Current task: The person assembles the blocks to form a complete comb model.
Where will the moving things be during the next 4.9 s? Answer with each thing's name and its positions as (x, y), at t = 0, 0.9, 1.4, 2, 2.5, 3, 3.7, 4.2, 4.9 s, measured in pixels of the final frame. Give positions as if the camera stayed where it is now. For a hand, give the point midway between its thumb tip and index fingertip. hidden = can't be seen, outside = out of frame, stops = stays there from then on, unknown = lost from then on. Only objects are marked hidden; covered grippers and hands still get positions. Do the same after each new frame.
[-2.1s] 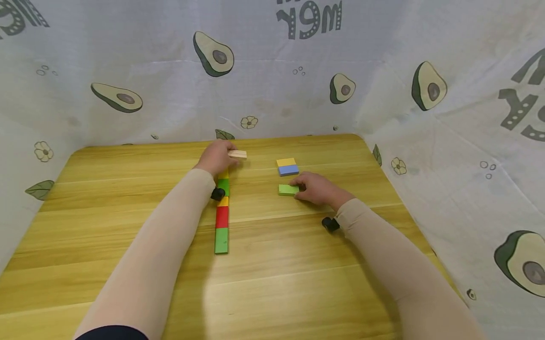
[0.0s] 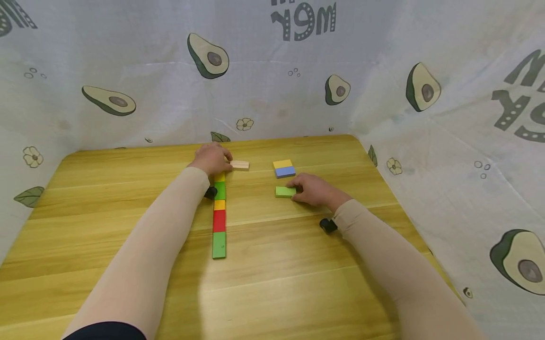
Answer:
natural wood block: (240, 164) (237, 160) (235, 155) stops
left hand: (241, 165) (241, 159) (238, 160) (236, 158) (235, 158) (234, 159) (232, 159) (232, 186) (230, 196)

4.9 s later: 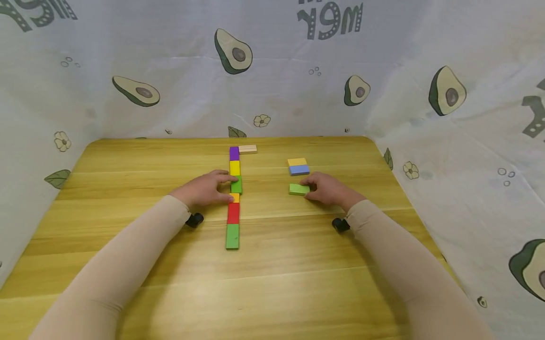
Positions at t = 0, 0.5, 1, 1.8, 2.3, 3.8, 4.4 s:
light green block: (299, 189) (294, 186) (263, 164) (250, 160) stops
right hand: (313, 191) (307, 186) (276, 163) (264, 159) (262, 160) (312, 170) (315, 174)

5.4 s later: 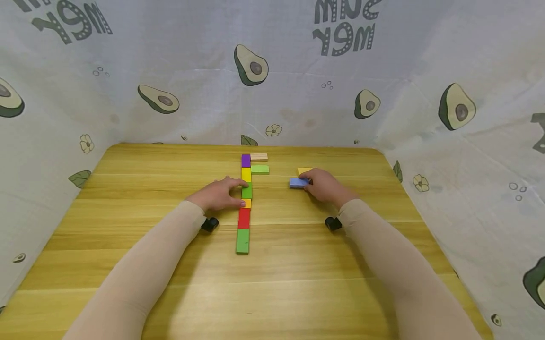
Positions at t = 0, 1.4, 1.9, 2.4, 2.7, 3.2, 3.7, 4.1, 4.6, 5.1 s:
blue block: (299, 182) (261, 185) stops
pale yellow block: (306, 170) (306, 170) (306, 170) (306, 171) (307, 172) (303, 177) (274, 194) (265, 200) (261, 200) (260, 200)
right hand: (311, 183) (273, 184) (272, 184) (306, 165) (321, 171) (318, 179) (291, 196) (280, 201) (276, 203) (276, 202)

